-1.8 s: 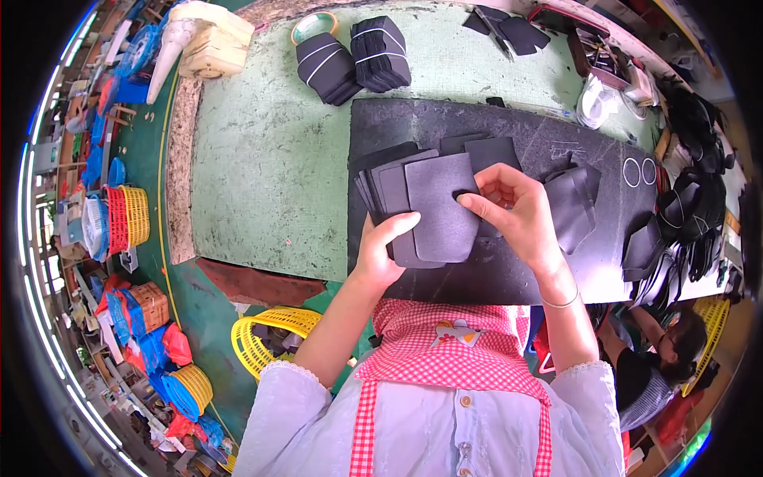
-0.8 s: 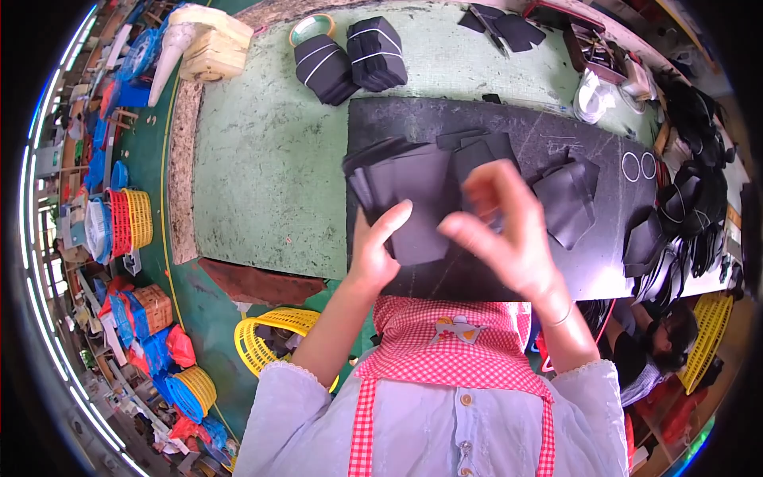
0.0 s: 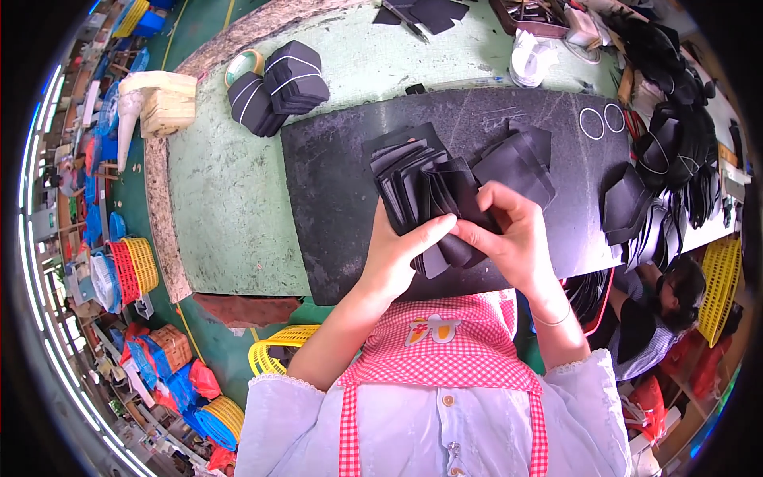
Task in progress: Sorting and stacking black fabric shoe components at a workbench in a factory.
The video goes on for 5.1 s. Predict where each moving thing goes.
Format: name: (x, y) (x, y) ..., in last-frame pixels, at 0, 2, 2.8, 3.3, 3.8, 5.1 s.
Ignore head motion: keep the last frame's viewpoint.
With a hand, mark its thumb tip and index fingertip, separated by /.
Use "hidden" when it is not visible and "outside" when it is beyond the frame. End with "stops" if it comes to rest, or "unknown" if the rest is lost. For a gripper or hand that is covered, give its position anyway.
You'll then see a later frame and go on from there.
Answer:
stack of black fabric pieces: (415, 194) (426, 178) (442, 180) (446, 181) (448, 181) (448, 189)
black fabric piece: (465, 203) (518, 172) (524, 161) hidden hidden hidden
left hand: (441, 217)/(424, 175) (447, 192)/(444, 162) (469, 193)/(463, 162) (475, 200)/(462, 168) (475, 200)/(464, 170) (476, 203)/(473, 166)
right hand: (454, 223)/(470, 220) (527, 180)/(535, 180) (480, 211)/(484, 208) (480, 220)/(491, 211) (481, 222)/(495, 215) (482, 220)/(487, 219)

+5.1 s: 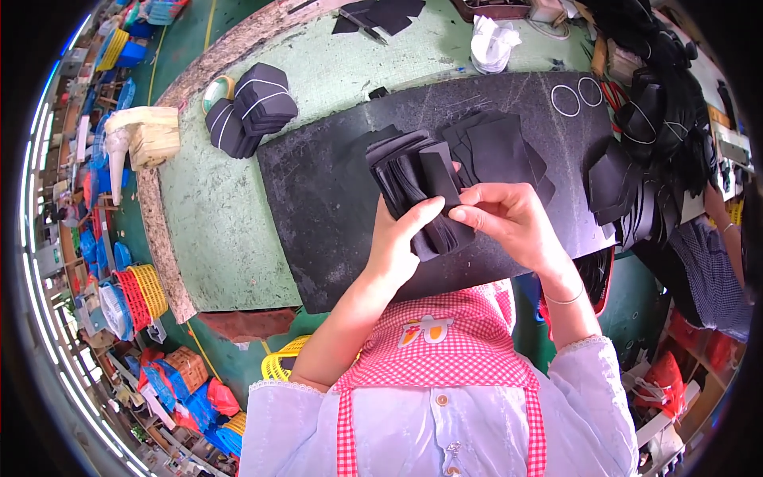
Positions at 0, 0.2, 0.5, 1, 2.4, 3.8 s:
stack of black fabric pieces: (414, 188) (422, 188) (400, 194) (369, 205) (313, 214) (311, 220)
black fabric piece: (444, 179) (455, 191) (509, 161) (490, 137) hidden hidden
black fabric piece: hidden hidden hidden hidden (364, 210) (392, 141)
left hand: (442, 200)/(438, 162) (447, 204)/(443, 163) (400, 204)/(415, 158) (348, 216)/(360, 177) (332, 216)/(332, 193) (321, 221)/(320, 199)
right hand: (452, 216)/(458, 214) (455, 215)/(467, 218) (508, 165)/(528, 156) (460, 182)/(470, 161) (374, 204)/(388, 198) (387, 189)/(398, 175)

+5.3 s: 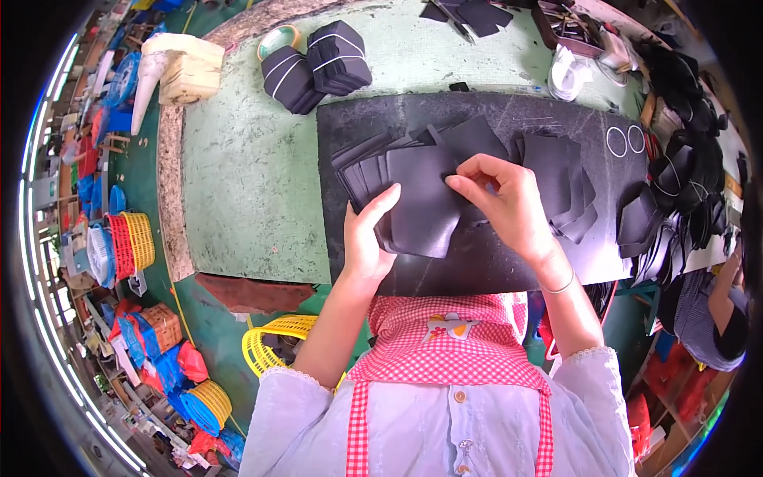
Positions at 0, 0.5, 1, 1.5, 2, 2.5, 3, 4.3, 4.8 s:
stack of black fabric pieces: (372, 181) (367, 189) (374, 185) (378, 189) (372, 180) (373, 181) (371, 191) (492, 180) (506, 181)
black fabric piece: (424, 200) (472, 167) hidden hidden hidden hidden hidden hidden hidden
black fabric piece: hidden hidden (446, 179) (459, 170) (474, 138) (474, 138) hidden hidden hidden
black fabric piece: hidden hidden hidden (397, 197) (428, 198) (431, 204) (468, 166) hidden hidden
black fabric piece: hidden hidden hidden hidden hidden hidden (398, 196) (545, 193) (569, 169)
left hand: (394, 192)/(395, 168) (358, 191)/(359, 166) (385, 188)/(377, 163) (390, 189)/(383, 166) (392, 186)/(401, 166) (385, 189)/(405, 172) (362, 184)/(344, 166) (522, 190)/(504, 159) (533, 192)/(516, 156)
right hand: (452, 184)/(460, 180) (495, 149)/(510, 144) (465, 169)/(479, 170) (474, 155)/(491, 151) (453, 179)/(460, 173) (452, 187)/(457, 183) (480, 156)/(490, 143) (548, 208)/(547, 210) (538, 211)/(540, 207)

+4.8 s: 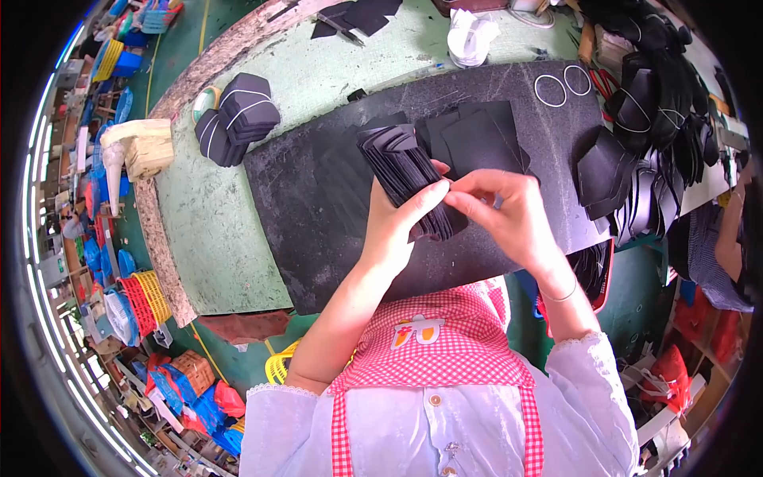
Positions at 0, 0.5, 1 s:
right hand: (450, 200)/(455, 194) (458, 198)/(476, 190) (461, 201)/(485, 192)

